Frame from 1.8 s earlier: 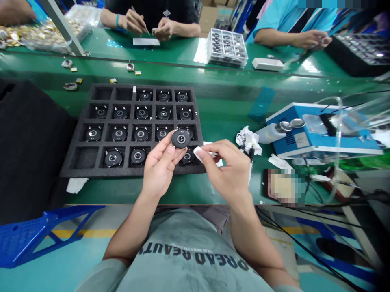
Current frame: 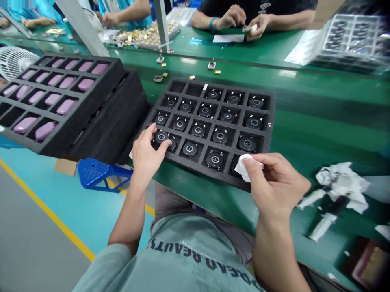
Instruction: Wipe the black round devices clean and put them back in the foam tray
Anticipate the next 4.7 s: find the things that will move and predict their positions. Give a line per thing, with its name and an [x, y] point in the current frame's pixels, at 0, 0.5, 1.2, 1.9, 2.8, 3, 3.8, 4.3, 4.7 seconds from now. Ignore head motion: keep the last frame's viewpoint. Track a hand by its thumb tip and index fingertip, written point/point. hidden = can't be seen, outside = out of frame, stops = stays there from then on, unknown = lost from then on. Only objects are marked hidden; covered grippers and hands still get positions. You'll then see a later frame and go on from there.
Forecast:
black round smartwatch body: [160, 137] [154, 138] [152, 138] [151, 131] stops
black round smartwatch body: [191, 148] [191, 148] [191, 148] [191, 148] [207, 118] [221, 124] [248, 144] [254, 153] [254, 158]
small white wiping cloth: [244, 166] [240, 166] [239, 168] [254, 168] outside outside [273, 154] [266, 157] [267, 158]
left hand: [168, 141]/[158, 124] [154, 134]/[148, 124] [156, 146]/[154, 134] [191, 150]/[186, 141] [210, 118]/[201, 110] [224, 121]/[218, 119] [252, 159]/[248, 135] [260, 167]/[256, 142] [259, 172]/[258, 146]
right hand: [246, 158]/[246, 160] [240, 159]/[242, 162] [238, 159]/[239, 162] [258, 159]/[257, 161] outside outside [275, 150]/[269, 153] [270, 153]/[264, 158] [268, 152]/[261, 155]

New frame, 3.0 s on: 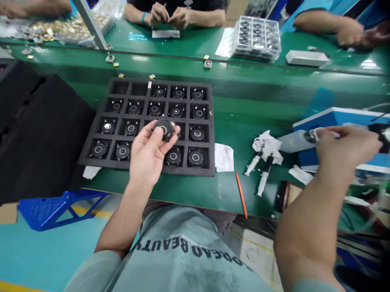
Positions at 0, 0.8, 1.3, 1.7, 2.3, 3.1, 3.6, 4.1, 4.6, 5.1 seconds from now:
black round smartwatch body: [163, 130] [192, 143] [200, 149] [201, 153] [203, 160] [202, 162] [202, 163] [202, 163] [201, 155] [205, 153]
small white wiping cloth: [315, 135] [212, 147] [209, 150] [210, 151] [207, 155] [205, 160] [203, 162] [211, 162] [207, 161] [239, 151]
left hand: [165, 126]/[162, 125] [198, 155]/[192, 134] [207, 159]/[200, 138] [208, 164]/[203, 141] [208, 174]/[211, 150] [199, 171]/[209, 150] [196, 175]/[206, 151] [198, 172]/[209, 151] [203, 168]/[204, 145] [212, 171]/[208, 144]
right hand: [318, 134]/[327, 140] [212, 144]/[210, 146] [211, 146]/[208, 151] [209, 145]/[205, 149] [208, 153]/[208, 156] [208, 158]/[204, 161] [205, 163]/[199, 164] [212, 160]/[211, 161] [209, 162]/[206, 164] [241, 149]/[238, 152]

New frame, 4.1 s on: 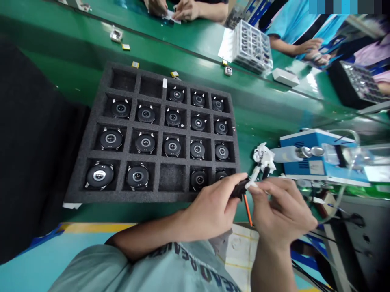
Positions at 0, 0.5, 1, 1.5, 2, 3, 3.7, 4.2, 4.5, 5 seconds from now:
black round smartwatch body: [241, 188] [241, 179] [250, 179] [247, 179] [250, 182] [249, 182] [245, 184] [235, 183] [233, 182] [241, 186]
small white wiping cloth: [250, 186] [252, 188] [281, 175] [260, 186] [275, 170] [278, 178] [249, 196] [237, 195] [233, 192] [247, 181]
left hand: [238, 198]/[252, 175] [249, 196]/[242, 166] [266, 203]/[248, 166] [260, 202]/[246, 164] [262, 205]/[250, 169] [264, 205]/[249, 166] [254, 205]/[248, 176] [246, 201]/[249, 177] [246, 199]/[247, 176] [247, 204]/[247, 177]
right hand: [248, 183]/[252, 186] [254, 189]/[251, 192] [285, 174]/[278, 176] [262, 184]/[257, 187] [280, 169]/[276, 172] [279, 177]/[276, 180] [251, 191]/[247, 195] [243, 191]/[240, 196] [243, 192]/[239, 196] [250, 179]/[246, 183]

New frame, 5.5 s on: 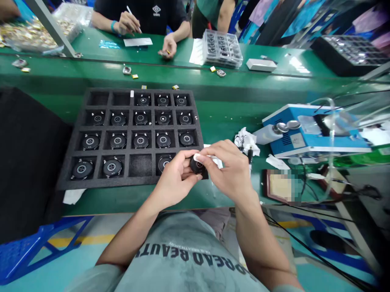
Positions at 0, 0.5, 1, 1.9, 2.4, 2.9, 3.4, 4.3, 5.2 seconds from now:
black round smartwatch body: [198, 164] [200, 163] [199, 164] [199, 162] [199, 162] [199, 162] [197, 160] [194, 156] [195, 156]
small white wiping cloth: [198, 157] [204, 160] [220, 154] [222, 156] [204, 168] [215, 165] [247, 147] hidden [198, 163]
left hand: [204, 177]/[200, 157] [204, 176]/[201, 155] [204, 178]/[200, 156] [206, 176]/[200, 155] [207, 177]/[199, 153] [208, 178]/[198, 152] [207, 174]/[198, 150] [204, 169]/[193, 144] [203, 171]/[195, 145]
right hand: [200, 154]/[198, 158] [206, 158]/[204, 163] [222, 150]/[221, 155] [225, 154]/[223, 158] [205, 164]/[203, 168] [212, 162]/[212, 167] [250, 145]/[249, 147] unknown

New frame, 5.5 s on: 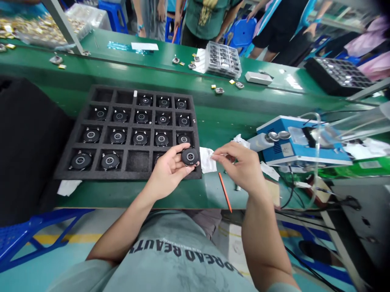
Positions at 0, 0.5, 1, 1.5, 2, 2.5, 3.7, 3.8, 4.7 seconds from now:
black round smartwatch body: [190, 157] [189, 155] [192, 156] [193, 158] stops
small white wiping cloth: [212, 157] [205, 151] [203, 147] [212, 147] [196, 154] [220, 155] [204, 157] [203, 157] [210, 167]
left hand: [196, 168]/[191, 147] [195, 167]/[189, 145] [196, 167]/[192, 144] [196, 168]/[195, 147] stops
right hand: [211, 155]/[210, 158] [204, 152]/[203, 155] [206, 144]/[205, 148] [215, 142]/[211, 147] [199, 150]/[193, 154] [222, 150]/[221, 153] [206, 158]/[204, 161] [207, 158]/[204, 160] [211, 167]/[209, 172]

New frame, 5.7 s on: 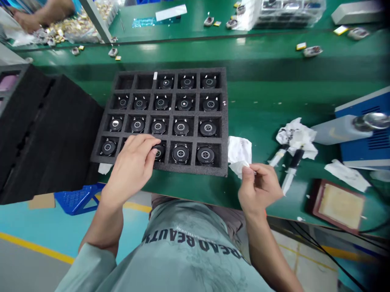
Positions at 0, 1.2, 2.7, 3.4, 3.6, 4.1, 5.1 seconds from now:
black round smartwatch body: [180, 152] [206, 130] [203, 153] [199, 147] [203, 148] [206, 150] [198, 159]
small white wiping cloth: [242, 169] [385, 106] [208, 145] [207, 152] [208, 137] [225, 140] [196, 154]
left hand: [154, 151]/[162, 142] [207, 133]/[197, 119] [208, 166]/[208, 137] [207, 162]/[199, 133] [210, 164]/[202, 135] [209, 165]/[203, 135] [209, 169]/[209, 140]
right hand: [246, 168]/[246, 171] outside/[388, 107] [207, 142]/[199, 147] [211, 149]/[205, 152] [214, 138]/[208, 143] [231, 131]/[222, 138] [202, 148]/[197, 152]

